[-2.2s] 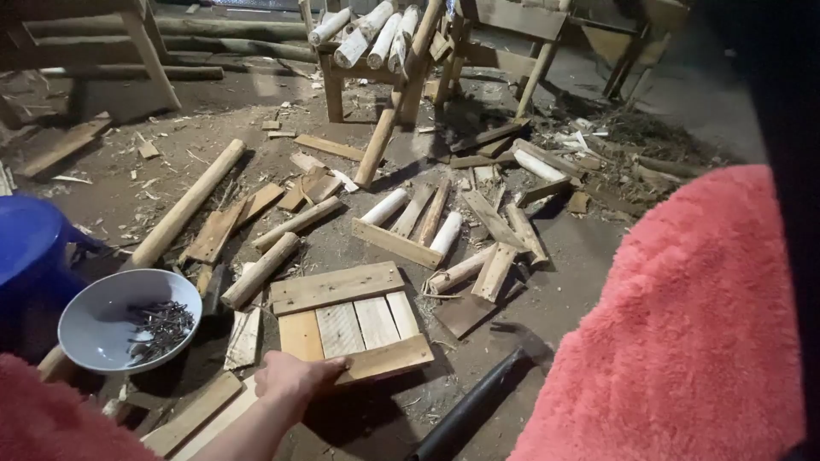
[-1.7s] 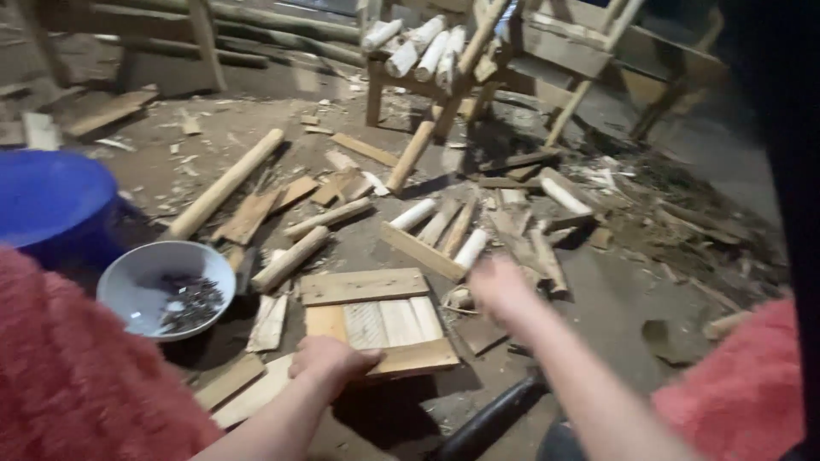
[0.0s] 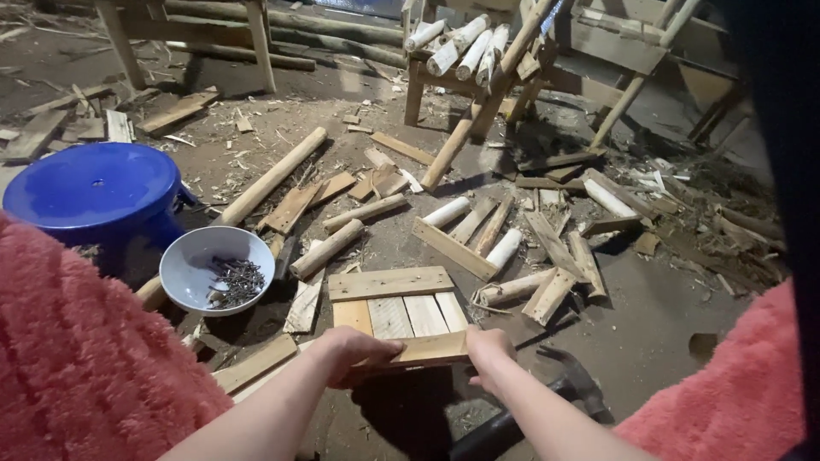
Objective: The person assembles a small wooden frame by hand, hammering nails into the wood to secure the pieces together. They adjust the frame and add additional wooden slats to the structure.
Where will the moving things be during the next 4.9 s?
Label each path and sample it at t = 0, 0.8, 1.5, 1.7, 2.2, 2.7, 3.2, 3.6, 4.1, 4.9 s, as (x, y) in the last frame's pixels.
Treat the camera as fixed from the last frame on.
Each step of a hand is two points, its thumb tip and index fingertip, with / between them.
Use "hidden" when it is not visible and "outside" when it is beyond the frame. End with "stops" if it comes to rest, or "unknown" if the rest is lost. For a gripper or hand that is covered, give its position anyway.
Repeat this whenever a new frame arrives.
small slatted wooden frame: (398, 318) (399, 331) (397, 334) (400, 333) (406, 334) (405, 334) (403, 337) stops
black-handled claw hammer: (525, 410) (515, 411) (534, 399) (540, 364) (473, 362) (478, 374) (479, 372) (467, 332) (468, 316) (449, 277)
left hand: (398, 347)/(368, 364) (389, 375)/(354, 382) (373, 399)/(338, 326) (374, 386)/(348, 329) (351, 327)/(335, 327) (360, 341)/(347, 340) (375, 353)/(359, 358) (377, 347)/(354, 333) (376, 340)/(342, 360) (377, 341)/(348, 360)
right hand: (472, 330)/(472, 347) (503, 363)/(547, 370) (522, 347)/(542, 361) (530, 322)/(541, 336) (461, 324)/(461, 330) (467, 346)/(465, 350) (466, 342)/(465, 354) (454, 321)/(460, 314) (451, 293)/(460, 282) (434, 265)/(440, 265)

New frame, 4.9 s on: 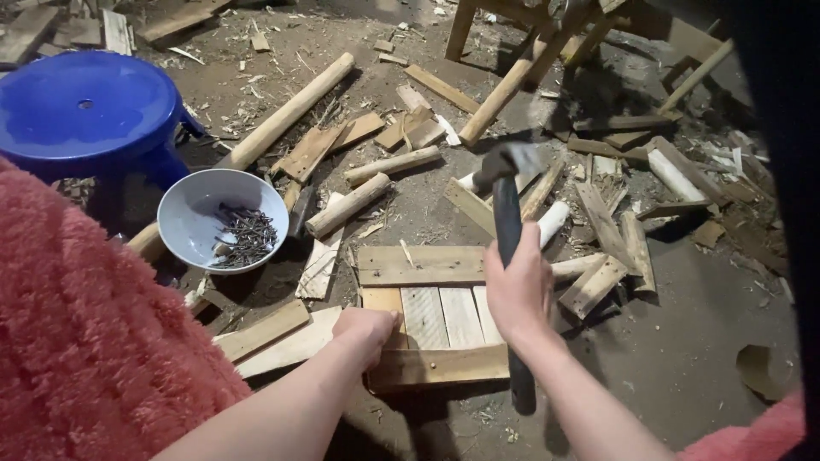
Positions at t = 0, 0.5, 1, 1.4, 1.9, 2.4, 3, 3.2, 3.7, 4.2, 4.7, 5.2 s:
black-handled claw hammer: (512, 266) (550, 268) (543, 289) (524, 327) (535, 307) (475, 286) (437, 295) (414, 332) (414, 318) (424, 301) (447, 292) (452, 317)
left hand: (407, 317)/(372, 330) (411, 315)/(370, 330) (409, 318)/(368, 330) (401, 317)/(374, 338) (400, 313)/(370, 329) (380, 328)/(370, 340) (389, 329)/(373, 334) (384, 330)/(369, 338) (386, 328)/(370, 333) (386, 329)/(373, 337) (383, 325)/(371, 328) (409, 333)/(366, 333)
right hand: (494, 248)/(500, 247) (530, 254)/(542, 250) (522, 266)/(532, 259) (501, 307)/(508, 299) (510, 278)/(515, 267) (456, 268)/(469, 205) (412, 273)/(421, 209) (401, 313)/(403, 252) (398, 300)/(401, 243) (397, 282)/(406, 226) (414, 259)/(426, 207) (418, 283)/(430, 240)

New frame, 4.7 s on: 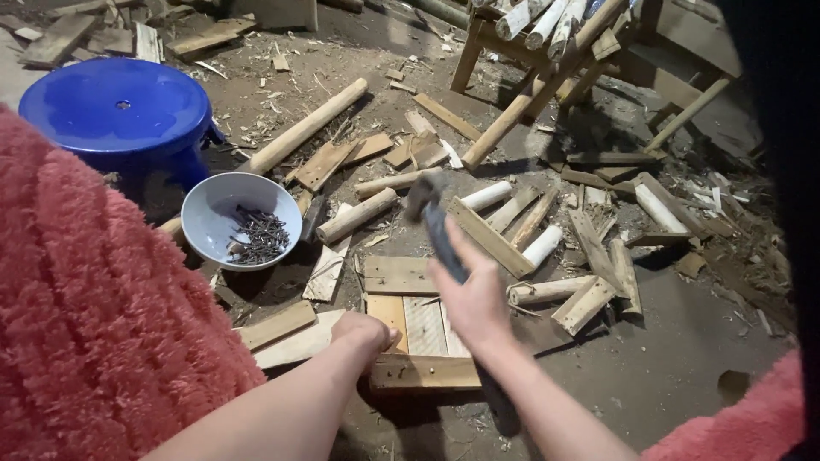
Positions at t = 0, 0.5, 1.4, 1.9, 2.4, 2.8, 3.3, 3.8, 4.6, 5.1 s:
small slatted wooden frame: (429, 324) (432, 326) (437, 325) (444, 323) (442, 255) (509, 274) (520, 273) (515, 273) (517, 272) (532, 271)
black-handled claw hammer: (464, 295) (462, 321) (475, 278) (526, 306) (578, 391) (659, 454) stops
left hand: (388, 335)/(376, 337) (412, 344)/(369, 343) (410, 338)/(379, 343) (389, 326)/(384, 339) (358, 276)/(361, 300) (408, 244)/(418, 268) (451, 189)/(435, 210) (432, 173)/(429, 192) (449, 188)/(437, 193) (465, 204)/(449, 178)
right hand: (430, 268)/(442, 223) (429, 292)/(440, 253) (450, 260)/(467, 218) (494, 283)/(510, 245) (576, 338)/(596, 342) (669, 204)/(606, 217) (668, 199)/(627, 214) (660, 198)/(625, 199) (674, 187)/(633, 205) (716, 193)/(659, 199)

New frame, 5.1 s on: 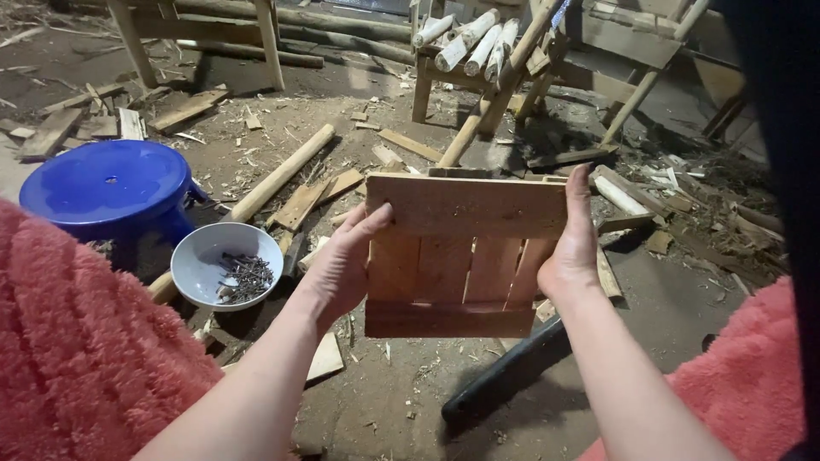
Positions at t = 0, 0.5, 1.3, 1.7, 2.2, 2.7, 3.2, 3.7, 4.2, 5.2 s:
small slatted wooden frame: (460, 261) (462, 274) (451, 283) (445, 302) (441, 318) (438, 315) (445, 331) (440, 324) (415, 293) (450, 282)
left hand: (385, 214)/(380, 196) (377, 197)/(392, 194) (393, 205)/(404, 214) (375, 203)/(388, 213) (384, 208)/(376, 224) (372, 217)/(346, 244) (383, 226)/(354, 262) (371, 229)/(344, 271) (344, 271)/(335, 298) (421, 332)/(408, 352)
right hand: (583, 169)/(563, 183) (568, 176)/(558, 219) (546, 221)/(542, 265) (534, 208)/(541, 247) (509, 209)/(536, 254) (452, 239)/(487, 248) (416, 262)/(493, 263) (418, 253)/(501, 249) (477, 248)/(508, 266) (541, 272)/(529, 285)

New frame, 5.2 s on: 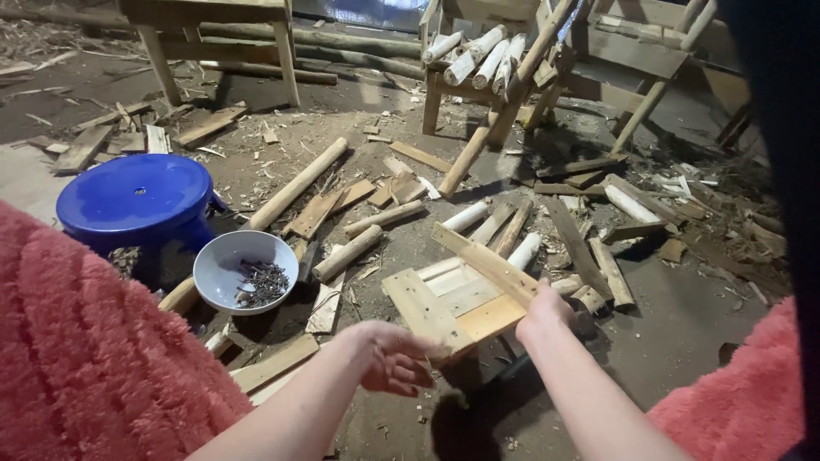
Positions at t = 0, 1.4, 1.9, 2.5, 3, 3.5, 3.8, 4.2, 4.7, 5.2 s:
small slatted wooden frame: (461, 291) (396, 304) (392, 303) (394, 304) (397, 308) (402, 319) (403, 319) (397, 317) stops
black-handled claw hammer: (507, 376) (507, 376) (507, 376) (507, 376) (522, 377) (546, 352) (517, 345) (471, 367) (493, 340) (492, 352)
left hand: (433, 339)/(420, 359) (381, 311)/(345, 316) (361, 315)/(346, 325) (357, 310)/(348, 328) (383, 332)/(381, 351) (393, 358)/(387, 369) (387, 371)/(384, 373) (386, 364)/(382, 368) (389, 348)/(375, 364) (374, 353)/(365, 363)
right hand: (551, 280)/(539, 294) (457, 332)/(472, 339) (445, 393)/(447, 331) (425, 390)/(426, 326) (502, 361)/(549, 366) (537, 351)/(534, 344) (510, 336)/(505, 328) (461, 363)/(464, 374) (473, 327)/(481, 355) (470, 341)/(476, 367)

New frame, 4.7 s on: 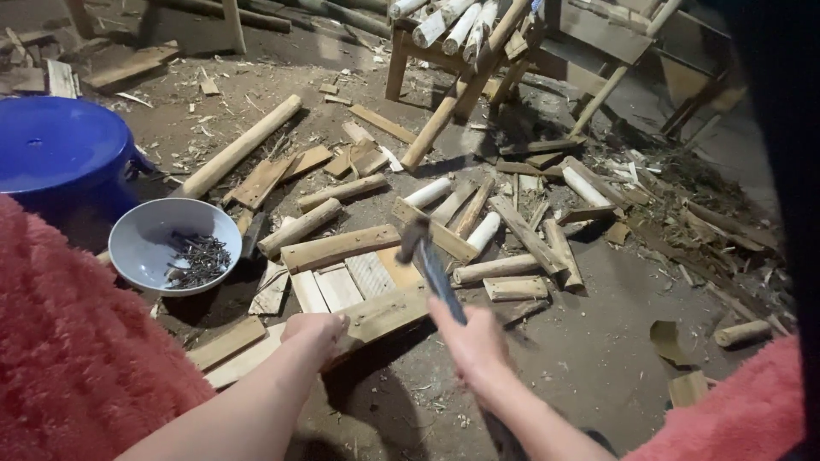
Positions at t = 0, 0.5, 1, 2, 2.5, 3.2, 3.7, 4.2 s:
small slatted wooden frame: (355, 284) (352, 288) (352, 287) (385, 262) (424, 258) (432, 238) (424, 218) (424, 214)
black-handled claw hammer: (459, 328) (454, 339) (456, 345) (486, 368) stops
left hand: (343, 325)/(326, 340) (326, 329)/(316, 338) (336, 333)/(325, 347) (332, 262)/(330, 296) (375, 264)/(367, 284) (382, 266)/(370, 274) (381, 263)/(369, 261) (392, 271)/(373, 256)
right hand: (433, 306)/(441, 336) (429, 321)/(435, 347) (433, 326)/(439, 353) (444, 266)/(450, 296) (444, 244)/(454, 262) (460, 229)/(461, 245) (463, 230)/(466, 230) (498, 217)/(496, 226)

